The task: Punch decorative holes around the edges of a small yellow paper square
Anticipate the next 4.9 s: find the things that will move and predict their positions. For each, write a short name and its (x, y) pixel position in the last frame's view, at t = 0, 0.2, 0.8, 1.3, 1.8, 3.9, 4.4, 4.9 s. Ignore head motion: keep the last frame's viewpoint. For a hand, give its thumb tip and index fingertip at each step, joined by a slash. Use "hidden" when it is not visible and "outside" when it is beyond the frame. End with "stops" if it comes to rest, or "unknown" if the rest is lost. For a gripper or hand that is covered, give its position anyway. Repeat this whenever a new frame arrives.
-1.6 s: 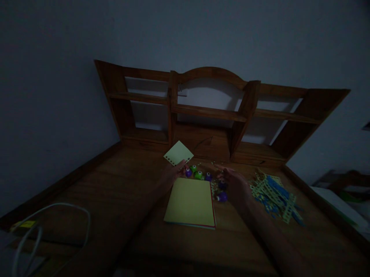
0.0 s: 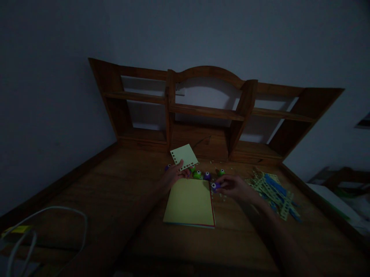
small yellow paper square with punched holes: (184, 157) (184, 157) (184, 157) (186, 159) (185, 158) (156, 143) (173, 152) (177, 152)
left hand: (184, 161)/(189, 167) (183, 161)/(189, 168) (184, 161)/(189, 168) (187, 164)/(187, 171) (191, 170)/(190, 173) (159, 152)/(165, 160) (172, 159)/(174, 169) unknown
right hand: (219, 191)/(216, 186) (218, 192)/(216, 187) (220, 194)/(217, 189) (218, 196)/(213, 188) (218, 194)/(215, 188) (227, 171)/(225, 177) (233, 170)/(231, 176) (226, 172)/(228, 171)

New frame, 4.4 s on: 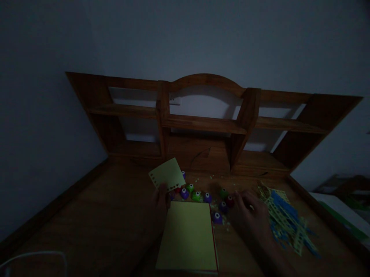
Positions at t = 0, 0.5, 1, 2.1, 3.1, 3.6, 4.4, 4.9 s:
small yellow paper square with punched holes: (167, 175) (172, 175) (177, 175) (185, 178) (184, 179) (187, 182) (200, 188) (201, 191)
green craft punch: (223, 193) (223, 193) (223, 193) (223, 193) (227, 188) (235, 185) (226, 198) (218, 205)
right hand: (237, 197)/(235, 203) (229, 195)/(230, 192) (225, 195)/(225, 190) (224, 195)/(225, 191) (228, 193)/(229, 189) (234, 190)/(236, 186) (224, 205)/(225, 194) (216, 218)/(215, 201)

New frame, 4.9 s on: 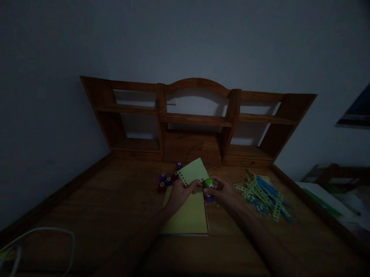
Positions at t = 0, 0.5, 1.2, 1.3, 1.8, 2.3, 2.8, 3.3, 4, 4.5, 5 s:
green craft punch: (209, 183) (207, 184) (206, 185) (207, 185) (207, 184) (206, 186) (206, 187) (206, 187) (206, 186) (218, 175) (217, 175)
left hand: (198, 181)/(198, 187) (197, 181)/(197, 187) (199, 182)/(197, 183) (198, 183)/(197, 181) (201, 186)/(200, 184) (203, 189)/(201, 182) (205, 190)/(202, 184) (206, 191)/(202, 186) (202, 185)/(200, 184) (195, 177)/(195, 177) (195, 178)/(194, 176)
right hand: (206, 192)/(206, 181) (205, 194)/(205, 183) (204, 195)/(204, 184) (204, 194)/(204, 183) (204, 192)/(204, 183) (207, 187)/(205, 187) (207, 187)/(205, 188) (206, 189)/(207, 189) (207, 187)/(205, 185) (222, 170)/(216, 174) (222, 171)/(217, 174)

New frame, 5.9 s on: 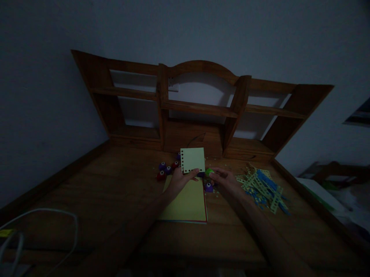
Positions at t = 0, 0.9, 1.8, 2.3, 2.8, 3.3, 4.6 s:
right hand: (211, 175)/(209, 170) (208, 178)/(207, 170) (208, 178)/(207, 171) (209, 178)/(207, 172) (219, 168)/(214, 167) (219, 168)/(215, 170) (212, 173)/(211, 166)

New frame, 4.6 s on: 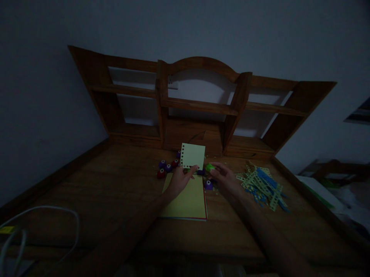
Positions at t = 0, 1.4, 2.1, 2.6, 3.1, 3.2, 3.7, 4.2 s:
small yellow paper square with punched holes: (193, 156) (195, 158) (198, 162) stops
green craft punch: (210, 168) (207, 170) (204, 175) stops
right hand: (212, 171)/(211, 164) (209, 174)/(209, 167) (206, 177)/(205, 173) (205, 178)/(205, 173) (207, 177)/(205, 173) (207, 177)/(205, 173) (207, 177)/(206, 172) (205, 181)/(205, 174)

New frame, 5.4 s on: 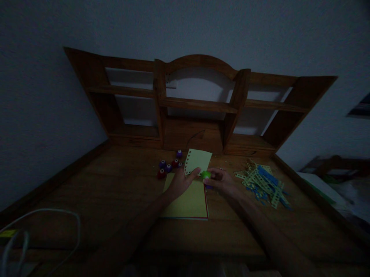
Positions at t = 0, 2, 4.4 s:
small yellow paper square with punched holes: (198, 162) (188, 156) (181, 153)
green craft punch: (206, 175) (220, 161) (207, 169)
left hand: (199, 170)/(199, 165) (191, 162)/(193, 169) (186, 160)/(188, 167)
right hand: (205, 182)/(204, 174) (222, 157)/(219, 159) (234, 164)/(236, 156)

